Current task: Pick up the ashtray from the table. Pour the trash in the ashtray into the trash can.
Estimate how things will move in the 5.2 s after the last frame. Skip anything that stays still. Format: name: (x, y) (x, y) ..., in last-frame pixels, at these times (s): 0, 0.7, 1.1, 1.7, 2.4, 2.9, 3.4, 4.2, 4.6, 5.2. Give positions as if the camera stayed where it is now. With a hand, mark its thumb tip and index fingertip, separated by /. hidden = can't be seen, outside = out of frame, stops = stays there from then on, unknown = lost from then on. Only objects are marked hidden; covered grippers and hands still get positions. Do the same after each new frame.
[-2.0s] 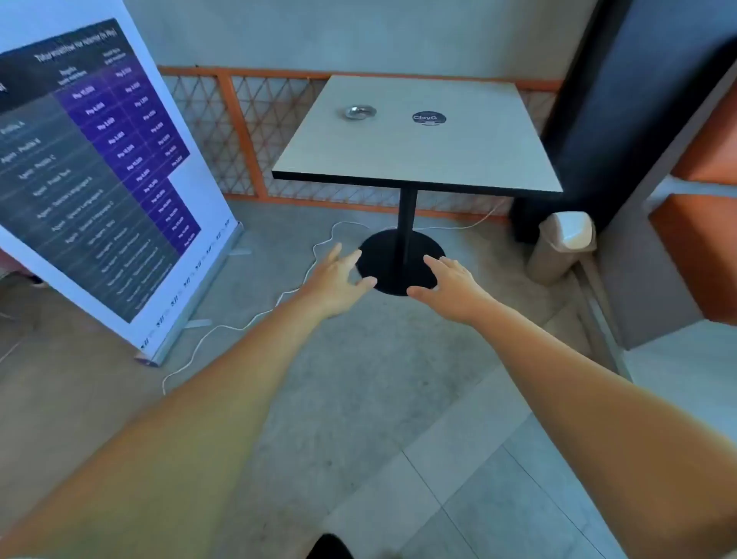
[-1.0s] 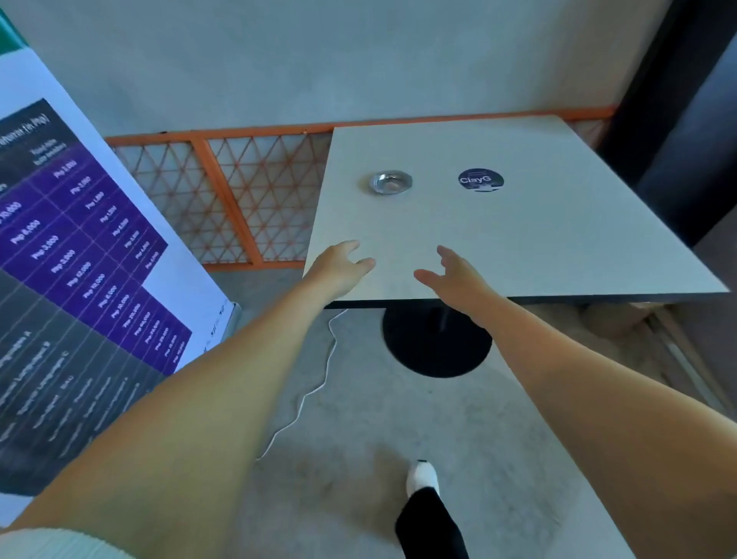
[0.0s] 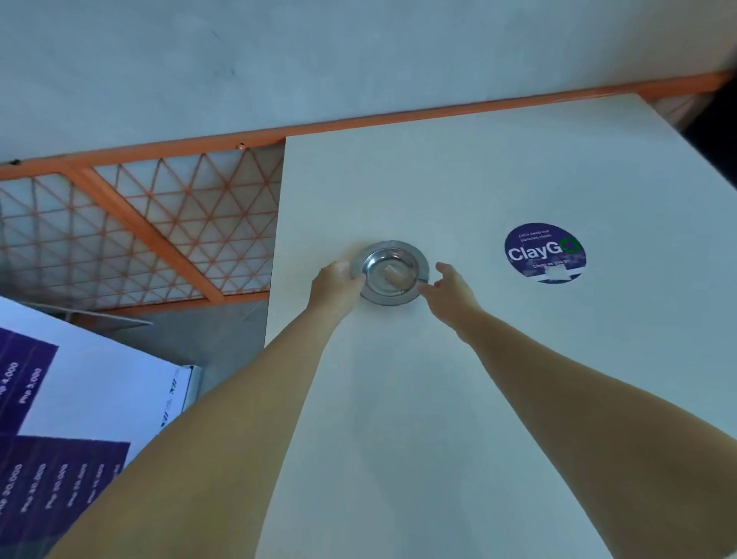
round metal ashtray: (390, 273) (409, 263) (516, 267) outside outside outside outside outside outside (720, 337)
white trash can swing lid: (729, 308) (729, 308) (729, 308) (729, 308) (729, 308) (729, 308) (729, 308) outside outside outside
pale scrap of paper trash: (395, 275) (415, 263) (529, 273) outside outside outside outside outside outside hidden
left hand: (361, 276)/(365, 281) (374, 250)/(385, 245) (478, 246)/(492, 236) outside outside outside outside outside/(708, 303) (720, 320)/(692, 293) (718, 314)/(695, 293)
right hand: (420, 282)/(437, 263) (437, 276)/(439, 257) (555, 291)/(561, 267) outside outside outside outside outside outside outside/(735, 328)

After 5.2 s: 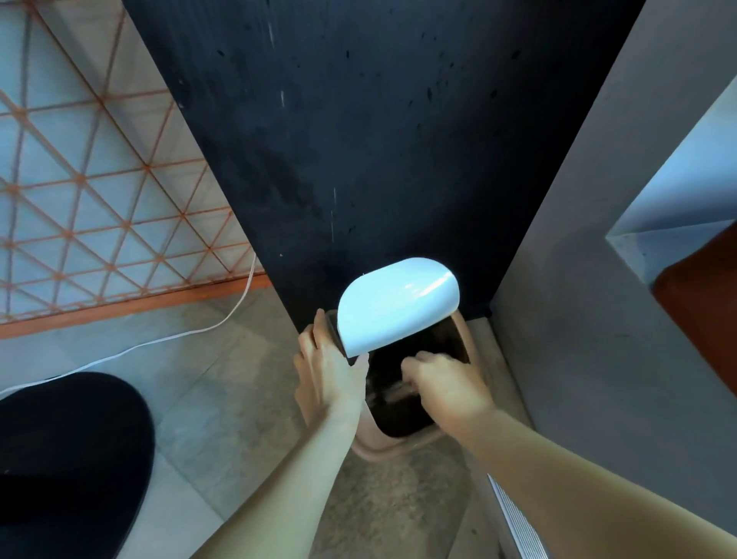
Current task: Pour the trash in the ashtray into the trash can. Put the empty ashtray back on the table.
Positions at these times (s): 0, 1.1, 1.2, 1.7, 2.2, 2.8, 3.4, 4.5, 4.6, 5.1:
round metal ashtray: (400, 392) (410, 404) (411, 400) (430, 361) (456, 200) hidden hidden hidden hidden hidden
white trash can swing lid: (397, 303) (396, 362) (396, 412) hidden hidden hidden hidden hidden hidden hidden
left hand: (361, 349)/(316, 306) (369, 394)/(312, 330) (356, 404)/(297, 340) (328, 380)/(346, 375) unknown
right hand: (426, 384)/(410, 372) (446, 377)/(427, 370) (448, 376)/(435, 374) (491, 369)/(500, 366) unknown

